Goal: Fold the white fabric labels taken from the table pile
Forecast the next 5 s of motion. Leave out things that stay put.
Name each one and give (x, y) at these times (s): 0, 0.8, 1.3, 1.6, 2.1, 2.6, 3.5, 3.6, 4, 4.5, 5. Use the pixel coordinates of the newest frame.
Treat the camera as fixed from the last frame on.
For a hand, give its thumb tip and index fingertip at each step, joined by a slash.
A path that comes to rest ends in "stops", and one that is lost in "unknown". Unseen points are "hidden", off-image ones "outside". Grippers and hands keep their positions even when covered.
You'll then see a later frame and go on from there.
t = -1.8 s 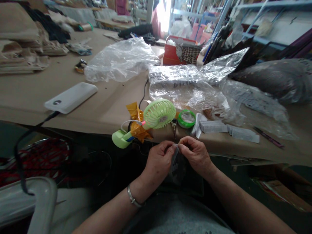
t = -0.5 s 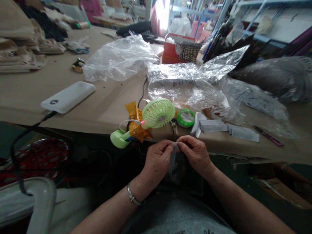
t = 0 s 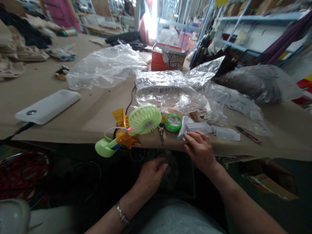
white fabric label: hidden (175, 164) (175, 168) (173, 155) (179, 177) (179, 180) hidden hidden hidden hidden hidden
white fabric label: hidden hidden (197, 140) (175, 169) (174, 172) (174, 172) hidden hidden hidden hidden hidden
white fabric label: hidden hidden hidden hidden hidden hidden (171, 167) (170, 168) (172, 172) (180, 186) (175, 182)
left hand: (167, 165)/(170, 163) (179, 155)/(182, 157) (178, 159)/(183, 161) (181, 159)/(183, 162) (181, 162)/(182, 164) (180, 163)/(182, 165) (175, 160)/(175, 162) (175, 158)/(176, 161) (177, 161)/(180, 164) (186, 175)/(189, 180) (182, 170)/(185, 178)
right hand: (187, 144)/(184, 136) (192, 155)/(188, 145) (197, 148)/(193, 149) (178, 178)/(176, 183) (187, 174)/(183, 168) (219, 146)/(217, 139) (175, 179)/(171, 183) (174, 180)/(170, 183) (184, 174)/(181, 162) (191, 183)/(176, 174) (180, 172)/(172, 156)

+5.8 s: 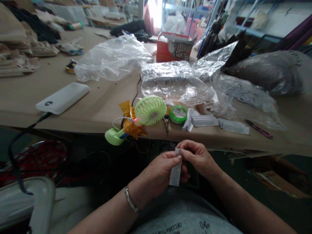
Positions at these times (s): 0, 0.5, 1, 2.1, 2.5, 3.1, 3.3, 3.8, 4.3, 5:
white fabric label: (176, 168) (175, 169) (172, 166) (167, 147) (167, 145) (167, 145) (166, 150) hidden hidden hidden
left hand: (184, 158)/(186, 163) (186, 159)/(187, 164) (180, 154)/(181, 161) (166, 140)/(170, 142) (165, 139)/(169, 141) (166, 139)/(170, 143) (165, 142)/(169, 147) (168, 151)/(170, 149) (171, 153)/(173, 153) (186, 141)/(189, 144)
right hand: (180, 151)/(180, 154) (179, 158)/(173, 148) (179, 149)/(178, 149) (170, 139)/(171, 142) (170, 138)/(170, 141) (170, 138)/(169, 141) (173, 143)/(172, 144) (180, 119)/(179, 114) (190, 137)/(188, 128) (190, 162)/(186, 164)

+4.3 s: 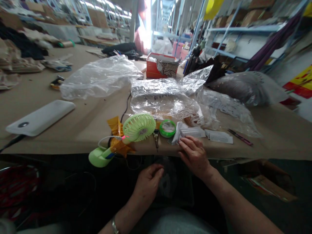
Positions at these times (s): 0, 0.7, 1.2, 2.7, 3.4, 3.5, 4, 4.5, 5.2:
white fabric label: hidden (174, 166) (172, 175) hidden hidden hidden hidden hidden hidden
white fabric label: hidden hidden hidden (169, 178) (171, 180) (169, 186) hidden hidden hidden
white fabric label: hidden hidden hidden hidden (200, 152) (175, 169) (164, 177) (163, 181) (165, 185)
left hand: (163, 170)/(165, 170) (176, 157)/(179, 159) (174, 165)/(177, 165) (174, 166)/(176, 167) (175, 168)/(178, 170) (178, 169)/(180, 170) (170, 167)/(171, 169) (171, 168)/(173, 170) (172, 171)/(175, 176)
right hand: (181, 151)/(178, 142) (181, 180)/(178, 182) (192, 149)/(190, 142) (206, 152)/(211, 138) (205, 162)/(201, 160) (183, 179)/(178, 180) (169, 186)/(165, 190) (170, 190)/(163, 190) (171, 172)/(166, 160)

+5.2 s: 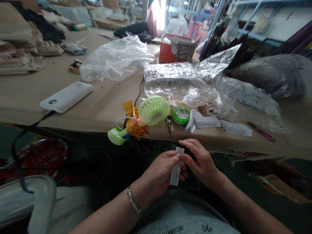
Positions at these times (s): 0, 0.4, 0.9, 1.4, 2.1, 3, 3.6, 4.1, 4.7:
white fabric label: (176, 166) (173, 166) (171, 146) (169, 147) (170, 146) hidden hidden hidden hidden
white fabric label: hidden hidden hidden hidden hidden hidden (190, 143) (183, 158) (183, 167)
left hand: (184, 155)/(186, 160) (181, 152)/(183, 158) (175, 148)/(178, 152) (170, 141)/(174, 144) (169, 139)/(173, 141) (174, 152)/(177, 152) (190, 142)/(193, 147) (187, 150)/(189, 150) (194, 150)/(194, 151)
right hand: (183, 155)/(178, 144) (179, 150)/(179, 151) (174, 144)/(176, 147) (172, 140)/(173, 143) (172, 138)/(172, 141) (193, 137)/(191, 130) (194, 156)/(192, 159) (201, 137)/(202, 127) (192, 162)/(188, 165)

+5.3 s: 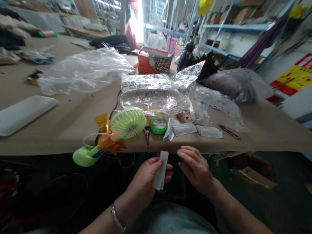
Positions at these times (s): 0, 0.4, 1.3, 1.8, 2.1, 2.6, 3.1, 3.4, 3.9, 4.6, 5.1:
white fabric label: hidden hidden (158, 170) (160, 173) (160, 176) (159, 180) (161, 190) (159, 186) (157, 186) (152, 173) (149, 160)
left hand: (167, 159)/(168, 161) (168, 161)/(168, 164) (165, 162)/(163, 164) (163, 161)/(167, 164) (166, 164)/(170, 168) (168, 168)/(171, 175) (171, 178)/(173, 184) (168, 174)/(168, 184) (169, 176)/(169, 179) (160, 167)/(163, 173) (148, 154)/(152, 157)
right hand: (183, 162)/(178, 153) (206, 146)/(205, 138) (161, 180)/(158, 184) (169, 166)/(168, 160) (165, 160)/(165, 157) (163, 164)/(165, 167) (168, 183)/(158, 175) (163, 176)/(155, 165) (164, 175)/(158, 164) (157, 162)/(160, 166) (152, 153)/(153, 157)

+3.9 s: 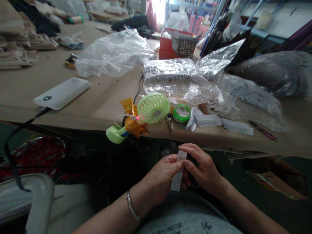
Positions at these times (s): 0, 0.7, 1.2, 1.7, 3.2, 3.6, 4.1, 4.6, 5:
white fabric label: (178, 171) (173, 158) (169, 146) (169, 144) hidden hidden hidden hidden hidden
white fabric label: hidden hidden hidden hidden (193, 127) (189, 147) (182, 158) (184, 165) hidden
white fabric label: hidden hidden hidden hidden hidden hidden hidden (189, 153) (185, 160)
left hand: (192, 163)/(190, 166) (181, 154)/(183, 159) (169, 140)/(173, 144) (168, 138)/(172, 141) (176, 150)/(180, 153) (191, 139)/(194, 145) (187, 149)/(189, 150) (192, 150)/(195, 152) (191, 150)/(191, 153)
right hand: (184, 162)/(179, 150) (178, 149)/(180, 153) (173, 140)/(173, 143) (173, 138)/(172, 140) (196, 134)/(193, 134) (195, 160)/(191, 163) (204, 135)/(202, 128) (193, 164)/(188, 166) (190, 168)/(185, 171)

